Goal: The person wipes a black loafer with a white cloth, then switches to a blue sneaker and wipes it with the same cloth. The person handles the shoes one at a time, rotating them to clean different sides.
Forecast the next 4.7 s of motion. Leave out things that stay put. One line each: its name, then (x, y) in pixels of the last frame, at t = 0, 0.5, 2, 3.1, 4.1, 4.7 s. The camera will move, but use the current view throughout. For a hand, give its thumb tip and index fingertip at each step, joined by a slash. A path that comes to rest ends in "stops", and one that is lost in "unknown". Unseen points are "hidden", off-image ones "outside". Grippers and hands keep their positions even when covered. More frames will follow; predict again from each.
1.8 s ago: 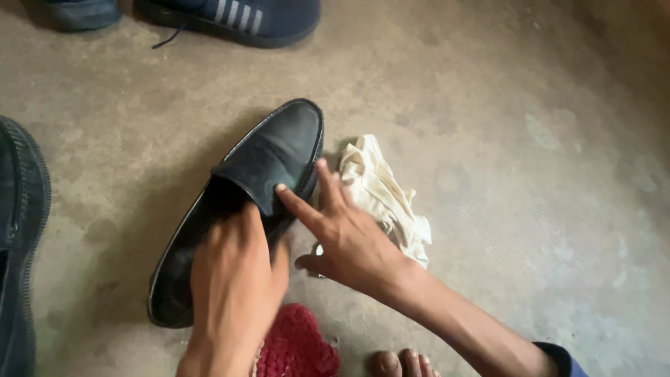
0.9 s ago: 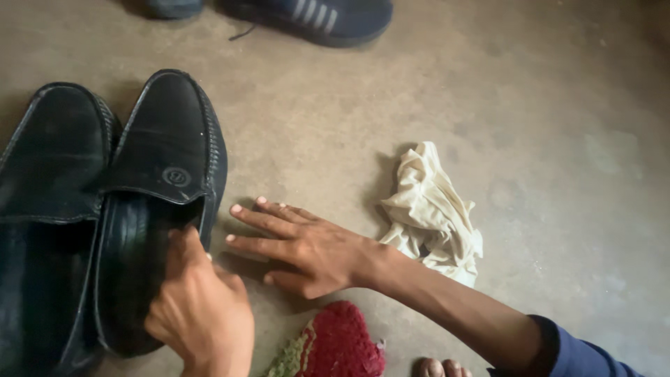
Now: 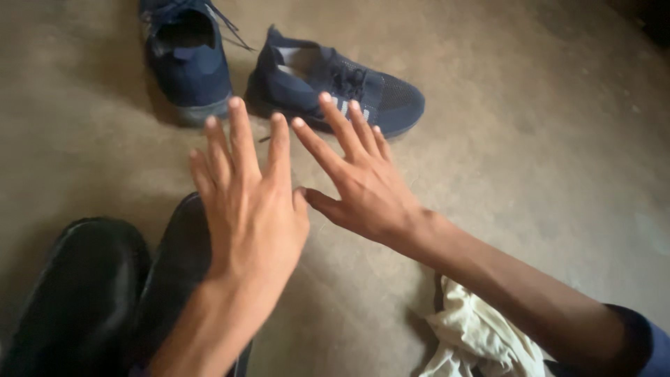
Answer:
blue sneaker with white stripes: (186, 50) (186, 50) (238, 95) (303, 259) (307, 262) (342, 276)
blue sneaker with white stripes: (335, 89) (335, 89) (363, 99) (441, 217) stops
white cloth: (482, 335) (482, 335) (482, 335) (482, 335) (482, 335) (499, 223)
left hand: (298, 193)/(273, 116) (237, 139)/(186, 52) (274, 161)/(260, 126) (320, 346)/(305, 297) (359, 260)/(316, 268) (317, 262)/(335, 244)
right hand: (305, 196)/(295, 121) (262, 152)/(255, 80) (297, 182)/(275, 127) (355, 359)/(329, 306) (422, 318)/(448, 273) (473, 251)/(501, 205)

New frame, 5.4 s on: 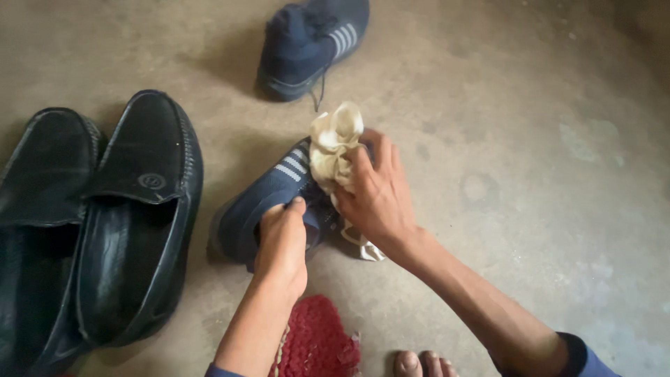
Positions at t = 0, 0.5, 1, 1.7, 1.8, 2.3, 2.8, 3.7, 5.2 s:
blue sneaker with white stripes: (288, 199) (304, 210) (271, 207) (280, 198) (275, 201) (281, 193) (291, 204) (318, 204) (306, 212)
white cloth: (338, 157) (346, 195) (339, 168) (349, 162) (313, 150) (363, 154) (327, 160) (416, 179) (352, 182)
left hand: (297, 200)/(305, 197) (296, 200)/(309, 203) (277, 202)/(303, 193) (262, 215)/(292, 200) (265, 214)/(297, 203) (311, 227)/(308, 220) (317, 231)/(318, 226) (350, 211)/(342, 204) (347, 239)/(348, 227)
right hand: (334, 185)/(341, 148) (342, 215)/(329, 179) (338, 193)/(323, 154) (341, 172)/(335, 132) (302, 196)/(288, 163) (366, 161)/(347, 119) (339, 198)/(311, 158) (419, 196)/(425, 152) (351, 231)/(340, 186)

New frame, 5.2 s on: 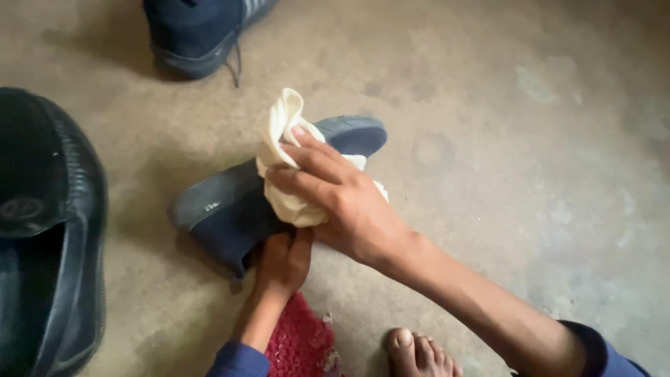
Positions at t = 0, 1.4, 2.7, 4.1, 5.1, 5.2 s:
blue sneaker with white stripes: (260, 201) (279, 200) (279, 187) (275, 151) (273, 166) (274, 167)
white cloth: (293, 168) (367, 141) (349, 145) (350, 163) (355, 166) (345, 161)
left hand: (307, 225)/(309, 211) (306, 211)/(303, 197) (314, 196)/(320, 193) (296, 135)/(302, 137) (269, 135)/(294, 137) (269, 134)/(297, 137)
right hand: (297, 224)/(272, 177) (370, 167)/(343, 111) (339, 199)/(328, 151) (329, 196)/(343, 141) (347, 163)/(356, 122) (340, 172)/(339, 124)

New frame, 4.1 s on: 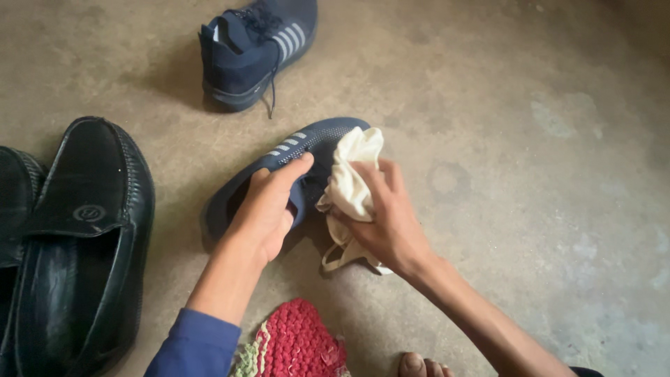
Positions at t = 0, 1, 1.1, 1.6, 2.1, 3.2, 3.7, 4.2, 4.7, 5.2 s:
blue sneaker with white stripes: (288, 173) (287, 186) (288, 187) (286, 176) (293, 183) (285, 178) (282, 191) (278, 177) (309, 165) (287, 175)
white cloth: (354, 183) (360, 186) (351, 181) (316, 197) (358, 187) (346, 207) (293, 160) (317, 155) (276, 168) (354, 142)
left hand: (306, 158)/(312, 160) (284, 158)/(307, 160) (283, 158)/(309, 160) (275, 151)/(308, 156) (277, 157)/(302, 163) (317, 211)/(296, 214) (254, 138)/(254, 136) (284, 200)/(265, 172) (285, 200)/(265, 167) (281, 218)/(258, 175)
right hand: (335, 213)/(348, 163) (353, 184)/(361, 146) (347, 191)/(345, 148) (320, 224)/(307, 185) (342, 189)/(347, 156) (334, 239)/(363, 201) (318, 216)/(303, 165) (330, 178)/(308, 134) (295, 225)/(265, 174) (366, 149)/(351, 118)

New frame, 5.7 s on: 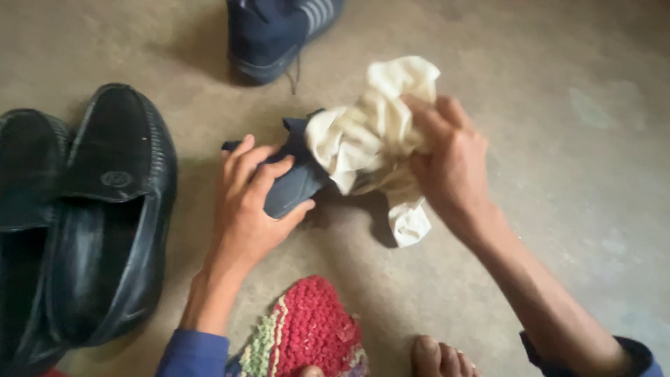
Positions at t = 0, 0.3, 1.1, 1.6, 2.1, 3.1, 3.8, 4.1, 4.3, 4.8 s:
blue sneaker with white stripes: (304, 168) (313, 164) (354, 166) (363, 176) (347, 125) (378, 162) (383, 164) (366, 164) (337, 181) (300, 204)
white cloth: (372, 136) (389, 137) (366, 223) (314, 295) (424, 159) (362, 179) (354, 167) (360, 161) (378, 157) (326, 165)
left hand: (306, 206)/(288, 164) (311, 206)/(289, 164) (322, 201)/(324, 153) (331, 206)/(335, 165) (335, 183)/(341, 156) (338, 192)/(338, 185) (328, 183)/(329, 172) (323, 189)/(324, 174) (321, 203)/(317, 184) (292, 231)/(261, 166)
right hand: (412, 150)/(404, 110) (416, 163)/(413, 142) (373, 252)/(374, 217) (351, 344)/(339, 320) (435, 173)/(468, 143) (371, 214)/(377, 171) (371, 224)/(362, 186) (371, 217)/(376, 170) (398, 192)/(399, 138) (354, 217)/(352, 165)

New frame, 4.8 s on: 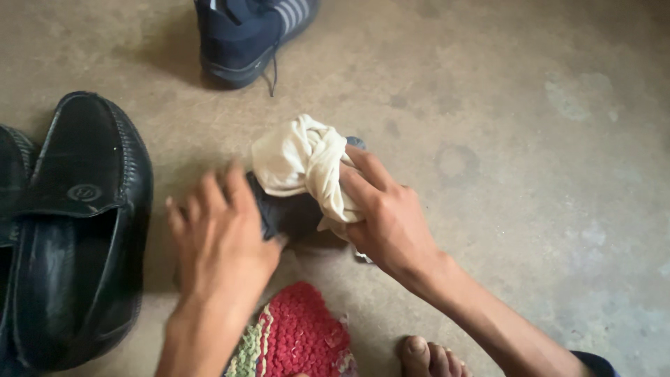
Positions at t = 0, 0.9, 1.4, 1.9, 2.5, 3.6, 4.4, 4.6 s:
blue sneaker with white stripes: (281, 207) (261, 193) (363, 169) (350, 165) (356, 171) (327, 171) (319, 179) (321, 181)
white cloth: (306, 168) (367, 185) (339, 256) (393, 189) (351, 199) (404, 178) (350, 199) (357, 199)
left hand: (273, 235)/(239, 170) (269, 224)/(237, 170) (365, 187)/(382, 145) (345, 173)/(368, 153) (347, 189)/(346, 176) (332, 197)/(335, 158) (319, 204)/(297, 166) (323, 210)/(301, 193)
right hand: (336, 220)/(331, 167) (365, 227)/(372, 192) (332, 264)/(354, 214) (411, 158)/(418, 140) (351, 220)/(359, 179) (417, 143)/(424, 119) (367, 222)/(355, 171) (369, 224)/(357, 177)

